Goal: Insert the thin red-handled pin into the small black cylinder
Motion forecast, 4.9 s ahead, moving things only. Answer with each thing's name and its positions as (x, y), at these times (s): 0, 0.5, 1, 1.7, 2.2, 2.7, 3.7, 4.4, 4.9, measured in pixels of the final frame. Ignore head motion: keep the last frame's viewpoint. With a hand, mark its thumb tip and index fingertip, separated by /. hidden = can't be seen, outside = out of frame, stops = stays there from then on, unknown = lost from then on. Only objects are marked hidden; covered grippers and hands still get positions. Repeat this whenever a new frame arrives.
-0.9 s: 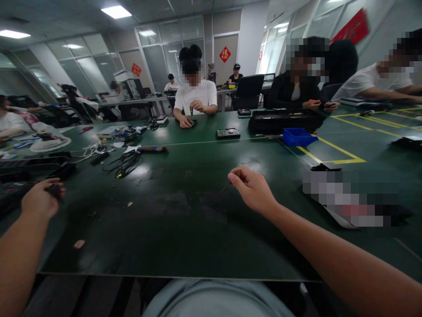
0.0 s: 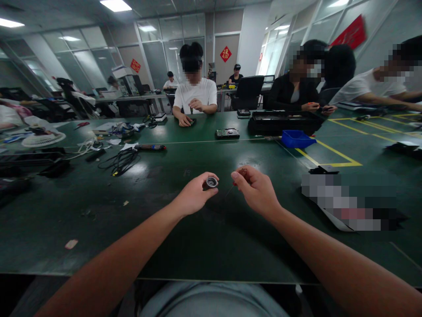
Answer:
thin red-handled pin: (234, 185) (233, 178) (228, 179) (225, 183) (225, 183) (227, 184) (229, 178) (226, 181) (226, 183)
right hand: (233, 174)/(234, 181) (242, 168)/(238, 170) (233, 174)/(230, 174) (228, 179)/(233, 183) (231, 176)/(227, 178) (233, 176)/(226, 172) (237, 166)/(235, 172) (230, 176)/(228, 178) (232, 175)/(227, 177)

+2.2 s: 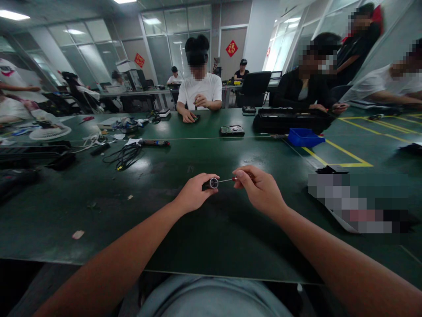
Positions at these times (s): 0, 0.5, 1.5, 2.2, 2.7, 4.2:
right hand: (237, 173)/(233, 175) (239, 173)/(232, 169) (244, 163)/(241, 169) (237, 172)/(235, 174) (239, 172)/(233, 174) (244, 163)/(241, 169)

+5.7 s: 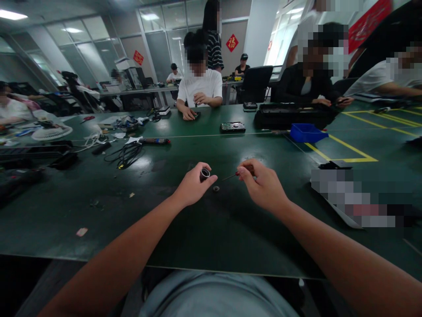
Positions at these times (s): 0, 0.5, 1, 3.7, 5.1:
small black cylinder: (204, 174) (215, 187) (184, 159) hidden hidden
small black cylinder: hidden hidden hidden (105, 158) (213, 177)
left hand: (214, 176)/(211, 171) (219, 192)/(217, 188) (193, 160)/(194, 157) (105, 156)/(108, 150) (218, 183)/(220, 172)

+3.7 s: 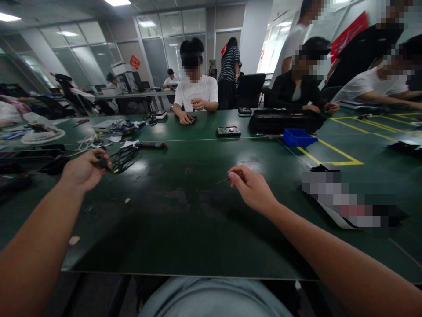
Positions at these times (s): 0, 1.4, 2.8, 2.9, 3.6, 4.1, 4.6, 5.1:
thin red-handled pin: (227, 180) (230, 175) (230, 180) (230, 180) (233, 174) (232, 175) (231, 177) (231, 179)
small black cylinder: (100, 163) (209, 181) stops
left hand: (101, 161)/(103, 155) (214, 187)/(217, 176) stops
right hand: (230, 174)/(228, 176) (238, 169)/(235, 170) (235, 173)/(230, 174) (237, 171)/(230, 174) (245, 159)/(240, 168) (240, 165)/(236, 170) (234, 170)/(236, 176) (236, 172)/(231, 172)

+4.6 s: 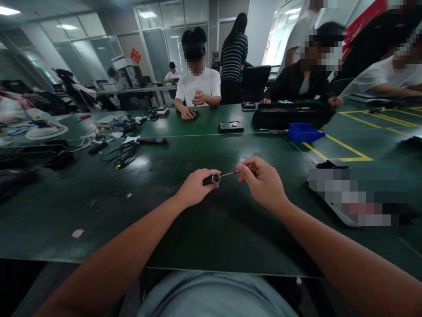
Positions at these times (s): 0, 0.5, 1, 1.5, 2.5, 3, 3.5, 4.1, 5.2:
right hand: (237, 166)/(239, 171) (239, 167)/(233, 167) (238, 169)/(238, 166) (245, 157)/(243, 166) (237, 170)/(233, 170) (240, 164)/(235, 172) (241, 164)/(235, 168) (243, 158)/(241, 166) (239, 166)/(237, 169)

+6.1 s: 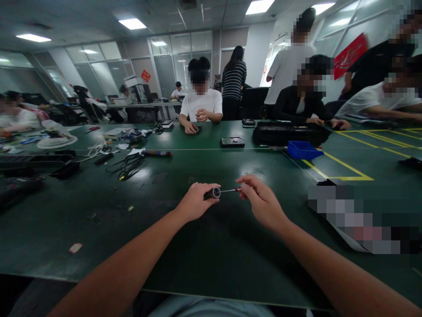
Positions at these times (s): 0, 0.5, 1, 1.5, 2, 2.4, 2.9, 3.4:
small black cylinder: (214, 193) (215, 194) (214, 194) (214, 197) (213, 198) (208, 186) (218, 198) (220, 197)
small round metal insert: hidden hidden (218, 194) (219, 197) (219, 198) (226, 203) (226, 201) (224, 199)
left hand: (217, 200)/(221, 188) (219, 201)/(223, 188) (217, 200)/(221, 189) (217, 203)/(222, 192) (217, 205)/(221, 193) (214, 191)/(214, 183) (226, 203)/(228, 196) (228, 203)/(226, 200)
right hand: (242, 184)/(235, 184) (244, 176)/(240, 181) (248, 173)/(245, 179) (243, 179)/(241, 182) (240, 183)/(237, 186) (242, 182)/(240, 184) (245, 180)/(242, 181) (245, 179)/(243, 181)

